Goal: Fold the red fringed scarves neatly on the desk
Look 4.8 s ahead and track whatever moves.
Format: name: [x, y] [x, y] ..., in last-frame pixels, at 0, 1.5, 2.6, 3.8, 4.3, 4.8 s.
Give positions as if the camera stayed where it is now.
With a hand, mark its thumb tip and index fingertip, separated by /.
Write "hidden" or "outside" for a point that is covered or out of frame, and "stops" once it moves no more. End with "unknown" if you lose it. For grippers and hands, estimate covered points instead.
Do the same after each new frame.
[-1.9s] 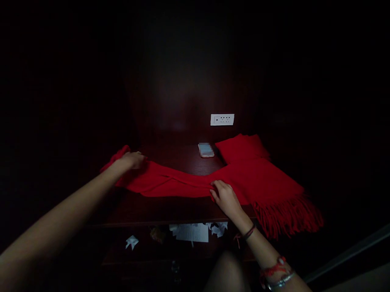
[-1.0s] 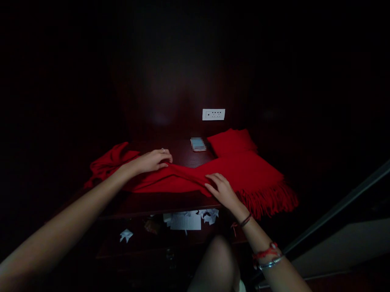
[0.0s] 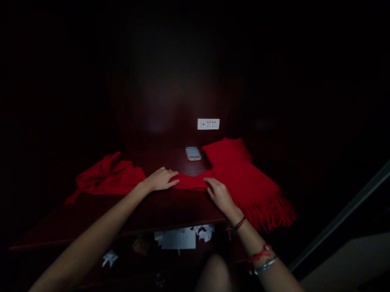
long red fringed scarf: [188, 182] [186, 186] [175, 188] [173, 189] [172, 185] [167, 179]
left hand: [177, 182]/[179, 178] [167, 188]/[176, 182] unknown
right hand: [209, 188]/[202, 181] [209, 190]/[206, 191] [202, 197]/[201, 195] [205, 193]/[205, 196] stops

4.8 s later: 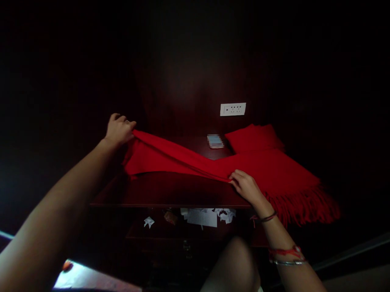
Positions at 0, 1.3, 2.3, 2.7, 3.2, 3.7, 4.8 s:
long red fringed scarf: [192, 164] [196, 169] [194, 172] [203, 175] [202, 173] [196, 176] [202, 183]
left hand: [135, 133]/[133, 130] [219, 174]/[220, 173] [150, 165]/[151, 160] [201, 173]/[199, 169] [186, 163]/[190, 161] [136, 178]/[146, 172] [221, 164]/[219, 164]
right hand: [231, 180]/[229, 182] [229, 175]/[229, 178] [227, 181]/[225, 182] [229, 179]/[226, 180] [230, 180]/[228, 182] [228, 184]/[225, 186] [228, 196]/[223, 188]

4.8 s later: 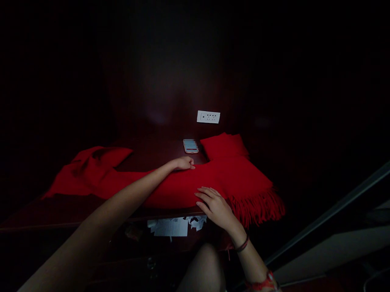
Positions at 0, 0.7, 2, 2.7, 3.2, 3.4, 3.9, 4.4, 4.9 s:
long red fringed scarf: [174, 190] [177, 190] [178, 192] [177, 191] [177, 191] [177, 191] [178, 195] [181, 197] [180, 198]
left hand: [195, 169]/[192, 169] [199, 171]/[200, 172] [192, 173]/[192, 171] [188, 173]/[186, 170] [194, 171]/[193, 168] [195, 166]/[192, 168] [203, 166]/[204, 165] [210, 176]/[212, 165] [206, 181]/[205, 170]
right hand: [199, 203]/[194, 194] [198, 202]/[195, 195] [199, 200]/[194, 194] [200, 200]/[195, 195] [199, 200]/[195, 194] [200, 200]/[195, 194] [199, 202]/[194, 195] [221, 173]/[222, 161] [223, 174]/[225, 164]

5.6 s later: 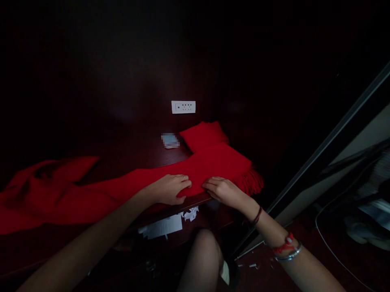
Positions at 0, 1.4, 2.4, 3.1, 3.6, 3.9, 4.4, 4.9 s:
long red fringed scarf: [161, 174] [161, 173] [164, 172] [154, 175] [169, 196] [170, 197] [165, 199] [163, 188]
left hand: [184, 197]/[190, 188] [185, 198]/[181, 196] [190, 191]/[196, 177] [185, 182]/[184, 169] [182, 180]/[179, 168] [181, 180]/[179, 168] [182, 179]/[180, 168] [152, 185]/[156, 173]
right hand: [207, 191]/[201, 188] [203, 194]/[198, 191] [212, 166]/[207, 155] [201, 160]/[198, 151] [219, 150]/[220, 145] [209, 165]/[207, 156] [188, 177]/[188, 165] [185, 179]/[186, 171]

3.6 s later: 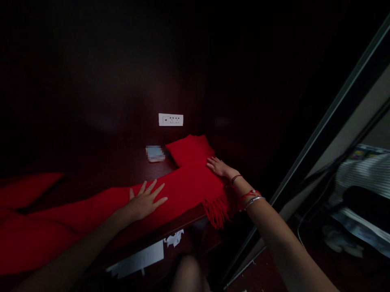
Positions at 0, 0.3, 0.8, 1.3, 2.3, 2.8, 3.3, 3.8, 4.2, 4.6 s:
long red fringed scarf: [149, 219] [150, 220] [143, 224] [142, 209] [134, 204] [129, 196] [125, 199] stops
left hand: [165, 198]/[163, 184] [165, 198]/[163, 184] [166, 198]/[164, 184] [129, 207]/[136, 191] [129, 201]/[136, 186] [114, 230]/[130, 215] [114, 217]/[120, 214] [120, 224]/[123, 220] [120, 221]/[122, 223] [121, 223]/[123, 225]
right hand: [206, 164]/[207, 159] [195, 181]/[193, 170] [172, 195]/[172, 182] [169, 198]/[170, 188] [172, 189]/[173, 182] [159, 209]/[154, 201] [145, 215]/[139, 211] [150, 210]/[146, 213] [141, 218]/[139, 213] [139, 218]/[141, 218]

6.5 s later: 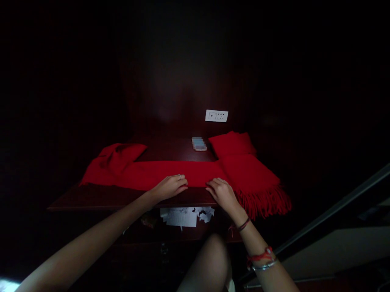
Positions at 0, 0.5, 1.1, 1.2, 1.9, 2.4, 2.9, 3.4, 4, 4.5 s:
long red fringed scarf: [182, 170] [193, 181] [190, 177] [189, 177] [182, 172] [181, 173] [181, 175] [178, 176] [177, 174] [175, 174]
left hand: [188, 187]/[186, 187] [196, 178]/[196, 171] [188, 182]/[188, 171] [186, 184]/[186, 172] [167, 187]/[172, 184] [165, 184]/[168, 186] [147, 189]/[154, 190] [146, 191]/[155, 194] [156, 189]/[160, 187] [159, 188]/[161, 190]
right hand: [208, 187]/[207, 187] [205, 195]/[204, 182] [199, 180]/[200, 171] [200, 180]/[201, 172] [186, 188]/[182, 186] [185, 187]/[184, 188] [198, 189]/[197, 192] [187, 196]/[181, 189] [176, 194]/[172, 188] [177, 189]/[176, 192]

